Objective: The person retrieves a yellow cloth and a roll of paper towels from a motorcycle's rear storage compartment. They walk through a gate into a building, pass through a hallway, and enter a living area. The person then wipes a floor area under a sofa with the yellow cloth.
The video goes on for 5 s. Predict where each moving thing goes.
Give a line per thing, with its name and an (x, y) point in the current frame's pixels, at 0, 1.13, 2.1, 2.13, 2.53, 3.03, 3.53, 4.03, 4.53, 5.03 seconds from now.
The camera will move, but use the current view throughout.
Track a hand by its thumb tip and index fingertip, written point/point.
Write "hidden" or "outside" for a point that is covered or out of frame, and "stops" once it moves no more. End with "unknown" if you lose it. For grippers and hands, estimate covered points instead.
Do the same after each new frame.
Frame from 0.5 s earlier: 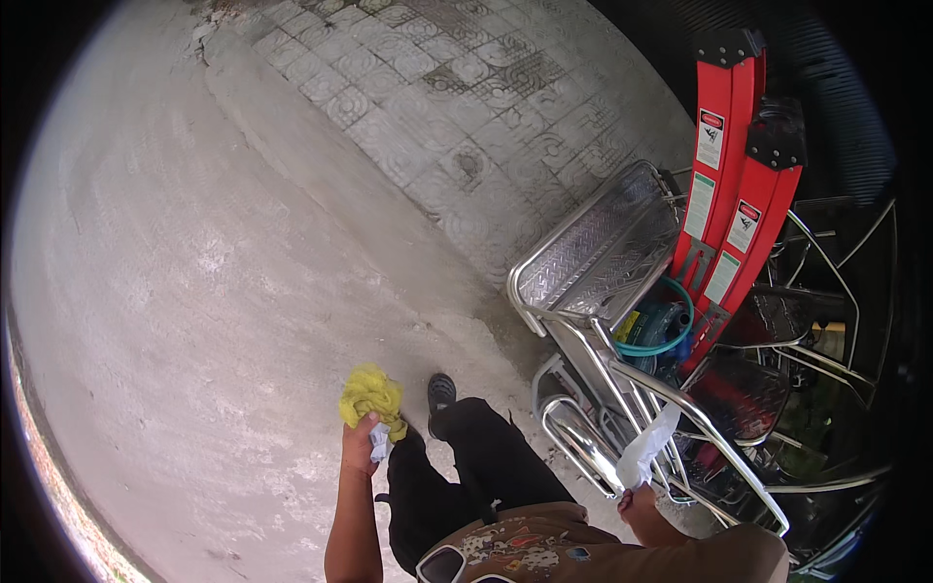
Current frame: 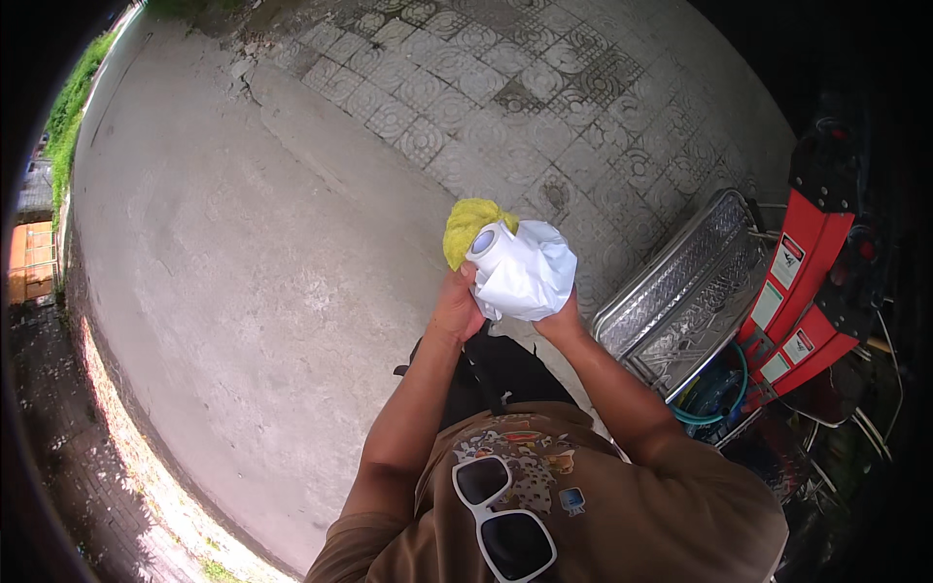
yellow cloth: (471, 226) outside (829, 107) (832, 112) (859, 136) (868, 148) (865, 142) (865, 134) (848, 95) (830, 62)
white paper towels: (531, 274) (696, 0) (818, 91) (821, 97) (851, 126) (865, 142) (868, 150) (867, 143) (851, 105) (834, 74)
small white spray bottle: (485, 245) outside (810, 46) (815, 52) hidden hidden hidden hidden hidden hidden
left hand: (472, 262)/(489, 235) outside (818, 52)/(817, 55) (823, 57)/(822, 59) unknown
right hand: (512, 292)/(523, 262) outside (833, 106)/(828, 110) (835, 111)/(830, 114) (861, 136)/(857, 139) (871, 149)/(866, 149) (869, 147)/(865, 144) (869, 139)/(863, 134) (851, 100)/(847, 96) (832, 65)/(830, 64)

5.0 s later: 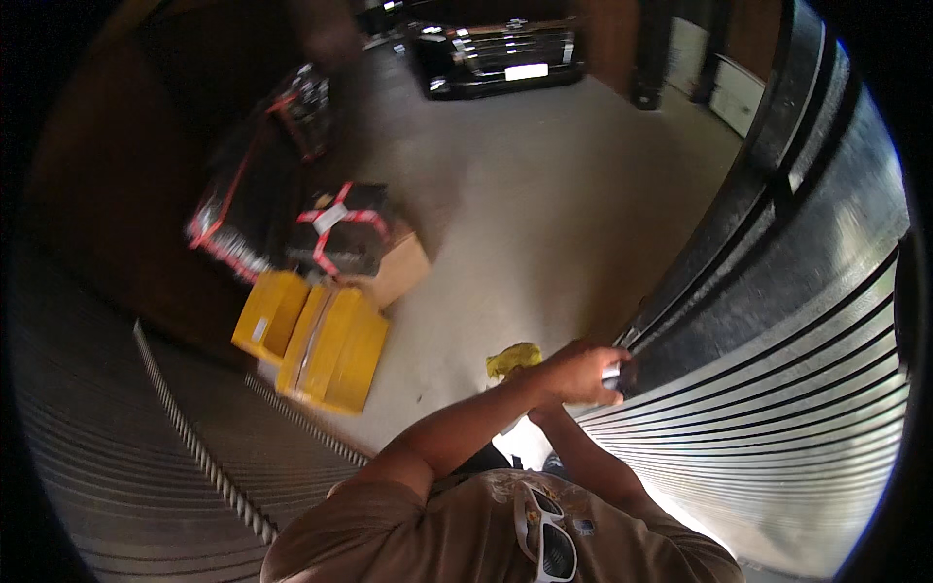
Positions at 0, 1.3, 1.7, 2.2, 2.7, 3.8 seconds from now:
yellow cloth: (513, 360) (537, 418) (547, 436) (592, 468) (628, 494) (818, 331)
white paper towels: (516, 426) (494, 393) (511, 402) (564, 442) (607, 474) (801, 323)
small white spray bottle: (611, 376) (622, 503) (620, 540) (560, 554) (696, 319) (730, 272)
black slatted gate door: (773, 364) (349, 541) (349, 541) (349, 541) (349, 541) hidden
left hand: (611, 402)/(628, 371) (623, 522)/(638, 524) (615, 558)/(638, 558) (552, 580)/(602, 576) (710, 330)/(710, 330) (739, 275)/(733, 279)
right hand: (521, 368)/(522, 356) (527, 408)/(537, 415) (536, 424)/(545, 433) (550, 446)/(566, 451) (622, 499)/(626, 486) (816, 330)/(817, 336)

